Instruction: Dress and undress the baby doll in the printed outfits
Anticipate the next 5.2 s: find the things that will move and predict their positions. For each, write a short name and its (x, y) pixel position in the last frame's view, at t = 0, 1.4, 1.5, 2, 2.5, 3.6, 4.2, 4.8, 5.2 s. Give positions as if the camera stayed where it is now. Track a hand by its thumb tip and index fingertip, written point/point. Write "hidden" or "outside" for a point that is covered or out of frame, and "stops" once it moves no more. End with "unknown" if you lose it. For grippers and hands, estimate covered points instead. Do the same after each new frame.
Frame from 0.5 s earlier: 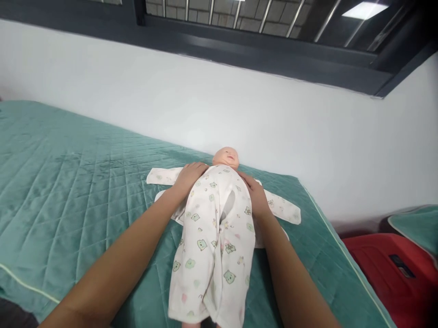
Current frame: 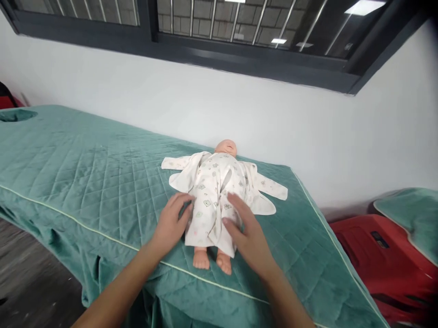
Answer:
white printed baby pants: (216, 199) (215, 206) (217, 206) (222, 202) (228, 213) (220, 200) (218, 200) (218, 208) (219, 208)
left hand: (190, 206)/(195, 199) (173, 253)/(182, 248) (186, 252)/(195, 244) (216, 247)/(219, 243) (219, 269)/(225, 269) (200, 261)/(200, 256) (192, 263)/(192, 255) (178, 249)/(181, 245) (195, 205)/(202, 198)
right hand: (227, 218)/(228, 198) (240, 264)/(227, 252) (245, 264)/(235, 248) (240, 261)/(231, 256) (260, 287)/(246, 280) (209, 261)/(202, 244) (207, 261)/(200, 260) (222, 275)/(214, 267) (244, 217)/(234, 209)

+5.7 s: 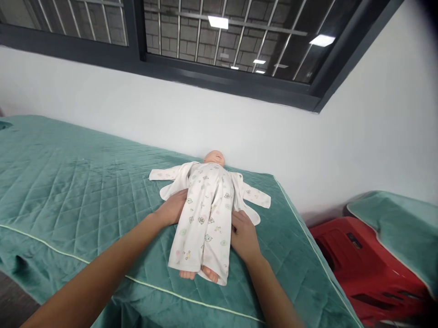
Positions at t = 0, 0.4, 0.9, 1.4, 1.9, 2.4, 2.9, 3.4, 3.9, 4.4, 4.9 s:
white printed baby shirt: (183, 181) (183, 183) (182, 184) (183, 184) (182, 186) (182, 183) (180, 182) (181, 182) (182, 181) (205, 182) (213, 185)
left hand: (197, 208)/(201, 198) (188, 213)/(191, 214) (186, 226)/(195, 222) (184, 220)/(193, 220) (169, 189)/(169, 186) (175, 184)/(171, 188) (165, 178)/(165, 181) (166, 178)/(166, 181) (167, 178)/(166, 182) (199, 162)/(196, 171) (213, 191)/(214, 182)
right hand: (230, 221)/(225, 228) (231, 222)/(227, 229) (235, 232)/(226, 234) (231, 231)/(225, 238) (251, 207)/(252, 201) (241, 183)/(239, 189) (221, 174)/(227, 188) (221, 199)/(218, 199) (222, 200)/(224, 209) (215, 160)/(214, 162) (215, 162)/(216, 161)

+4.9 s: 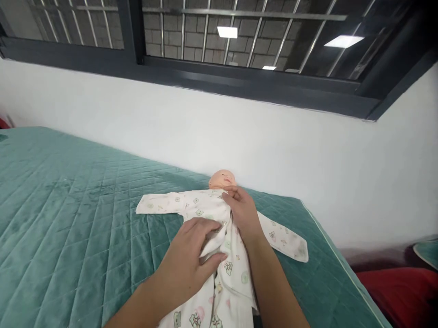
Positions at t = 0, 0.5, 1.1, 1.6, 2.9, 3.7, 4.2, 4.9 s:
left hand: (219, 250)/(220, 233) (219, 194)/(220, 202) (221, 189)/(221, 195) (222, 189)/(224, 193) (219, 193)/(226, 192) (218, 193)/(227, 194) (224, 196)/(225, 195) (219, 194)/(224, 192)
right hand: (222, 193)/(224, 191) (231, 193)/(234, 198) (231, 197)/(230, 201) (228, 191)/(224, 191) (234, 198)/(227, 196) (232, 199)/(223, 196) stops

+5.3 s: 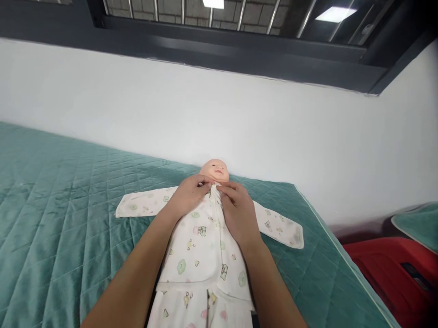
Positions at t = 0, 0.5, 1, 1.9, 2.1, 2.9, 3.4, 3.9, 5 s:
left hand: (211, 184)/(218, 186) (212, 183)/(219, 184) (210, 183)/(219, 183) (209, 202)/(211, 203) (209, 205)/(213, 201) (212, 204)/(214, 207) (211, 206)/(210, 208) (211, 203)/(212, 197) (212, 233)/(210, 233)
right hand: (226, 194)/(215, 188) (227, 195)/(215, 190) (227, 192)/(217, 189) (214, 218)/(220, 211) (217, 215)/(219, 210) (221, 208)/(220, 208) (213, 209)/(215, 205) (211, 215)/(213, 201) (223, 236)/(232, 247)

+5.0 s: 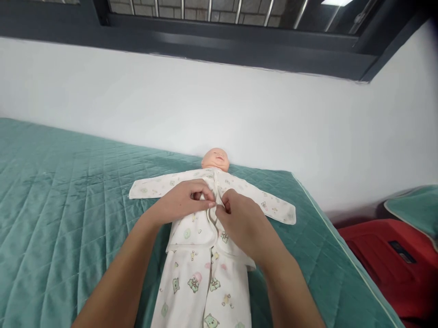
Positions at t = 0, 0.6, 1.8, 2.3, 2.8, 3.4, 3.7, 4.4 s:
left hand: (215, 203)/(214, 204) (220, 205)/(217, 208) (219, 206)/(217, 206) (220, 208)/(216, 212) (209, 210)/(214, 205) (209, 218)/(215, 202) (206, 193)/(209, 189) (212, 196)/(221, 189)
right hand: (225, 206)/(232, 213) (225, 197)/(228, 206) (224, 194)/(223, 205) (224, 193)/(222, 203) (222, 194)/(220, 204) (226, 192)/(225, 201) (243, 184)/(240, 191) (220, 199)/(220, 179)

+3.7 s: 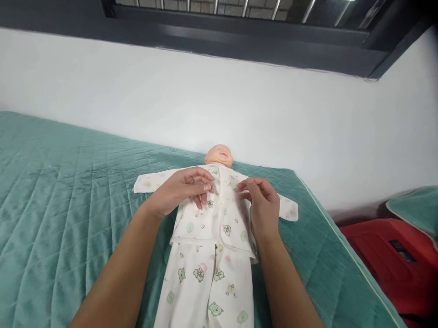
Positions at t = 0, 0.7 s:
left hand: (211, 188)/(213, 184) (216, 191)/(225, 185)
right hand: (248, 180)/(244, 186) (224, 194)/(224, 175)

